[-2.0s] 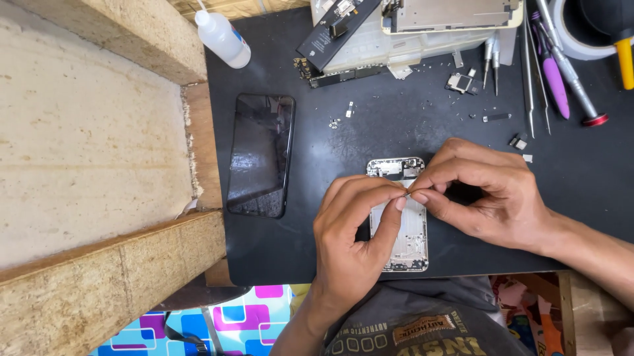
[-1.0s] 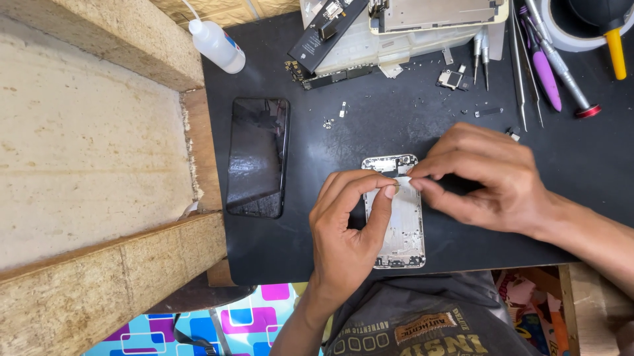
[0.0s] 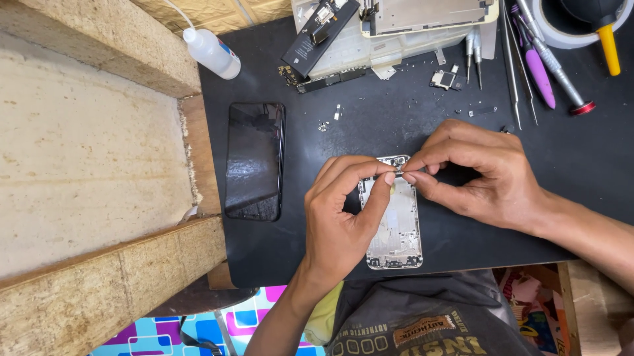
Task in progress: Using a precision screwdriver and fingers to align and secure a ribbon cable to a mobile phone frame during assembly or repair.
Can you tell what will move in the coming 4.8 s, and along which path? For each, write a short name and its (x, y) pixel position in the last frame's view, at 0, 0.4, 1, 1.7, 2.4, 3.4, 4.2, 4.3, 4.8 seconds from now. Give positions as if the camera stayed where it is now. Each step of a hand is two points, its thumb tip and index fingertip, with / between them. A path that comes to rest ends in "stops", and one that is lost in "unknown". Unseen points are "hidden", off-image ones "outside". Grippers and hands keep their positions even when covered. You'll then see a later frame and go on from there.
right hand: (408, 179)/(411, 169) (407, 175)/(404, 164) (410, 187)/(410, 178) (413, 174)/(415, 167) (404, 171)/(399, 155) (404, 182)/(413, 173) (413, 149)/(421, 148) (409, 156)/(418, 152) (401, 170)/(407, 161)

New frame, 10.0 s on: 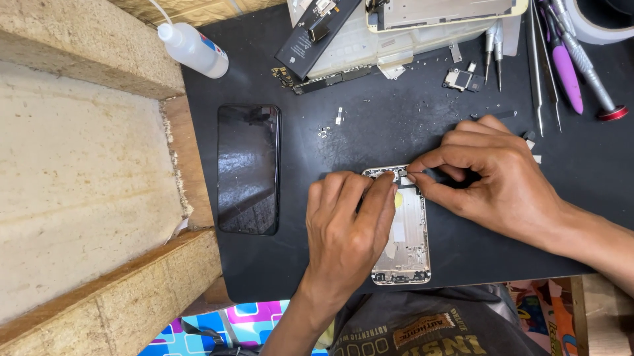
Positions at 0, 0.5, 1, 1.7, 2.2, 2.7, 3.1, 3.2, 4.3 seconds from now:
small silver ribbon cable piece: (403, 178) (405, 180) (407, 180) (407, 179) (404, 181) (406, 181) (409, 183) (409, 183) (408, 191)
left hand: (392, 183)/(390, 176) (396, 180)/(396, 174) (396, 181)/(396, 182) (391, 183)/(393, 171) (392, 184)/(391, 178) (393, 185)/(391, 178) (406, 190)/(406, 179) (403, 189)/(403, 186) (401, 195)/(401, 193)
right hand: (413, 177)/(412, 174) (413, 179)/(409, 170) (414, 178)/(411, 176) (417, 171)/(414, 171) (411, 178)/(414, 175) (418, 177)/(422, 171) (419, 178)/(418, 172) (417, 182)/(415, 176) (417, 191)/(414, 180)

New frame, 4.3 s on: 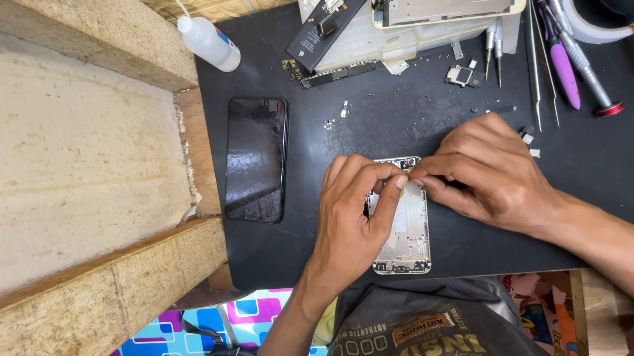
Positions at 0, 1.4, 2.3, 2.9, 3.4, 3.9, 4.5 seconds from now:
left hand: (403, 181)/(403, 180) (402, 174)/(395, 166) (393, 168)/(395, 166) (389, 169)/(393, 163) (394, 172)/(394, 162) (399, 174)/(393, 163) (399, 176)/(392, 163)
right hand: (418, 179)/(416, 169) (410, 169)/(417, 165) (412, 174)/(411, 163) (417, 171)/(415, 162) (414, 173)/(411, 162) (415, 171)/(415, 162) (417, 167)/(418, 162)

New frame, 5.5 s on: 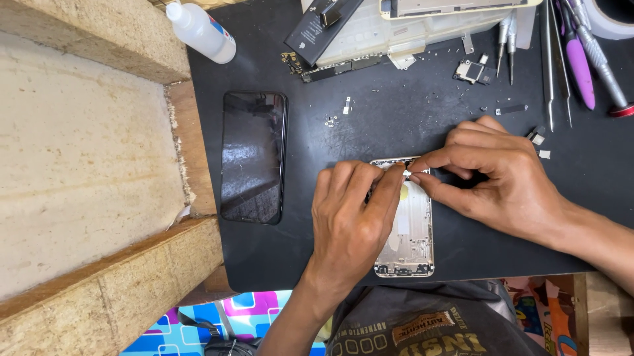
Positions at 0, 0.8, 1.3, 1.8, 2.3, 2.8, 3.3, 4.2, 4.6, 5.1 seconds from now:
small silver ribbon cable piece: (407, 174) (409, 172) (413, 172) (408, 175) (415, 179) (419, 192) (425, 200) (414, 173) (404, 169) (404, 169)
left hand: (398, 168)/(400, 168) (408, 174)/(399, 175) (400, 173)/(397, 172) (399, 171)/(401, 170) (407, 181)/(409, 179) (422, 197)/(422, 192) (427, 212)/(424, 208) (390, 183)/(405, 166) (381, 175)/(394, 165) (386, 176)/(394, 167)
right hand: (415, 177)/(412, 167) (417, 175)/(418, 167) (418, 178)/(418, 168) (414, 182)/(415, 175) (419, 186)/(420, 179) (428, 195)/(420, 182) (435, 210)/(424, 194) (424, 179)/(421, 159) (415, 174)/(415, 160) (414, 169)/(413, 160)

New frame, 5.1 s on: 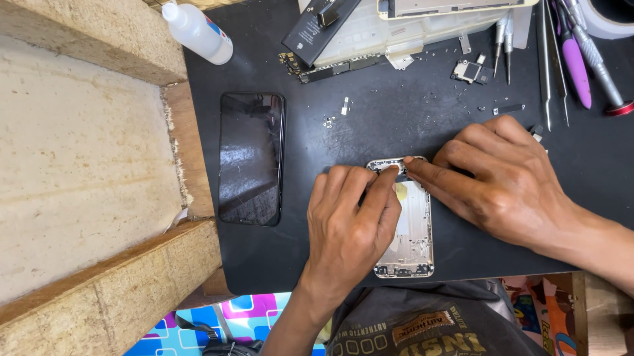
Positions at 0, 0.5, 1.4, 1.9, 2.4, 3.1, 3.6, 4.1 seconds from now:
left hand: (385, 176)/(393, 167) (390, 178)/(393, 169) (404, 180)/(409, 165) (402, 179)/(410, 166) (399, 178)/(395, 160) (402, 181)/(399, 169) (410, 183)/(407, 172) (409, 184)/(407, 171)
right hand: (413, 168)/(412, 160) (413, 169)/(412, 159) (428, 162)/(428, 154) (419, 169)/(421, 162) (420, 173)/(422, 165) (418, 172)/(417, 164) stops

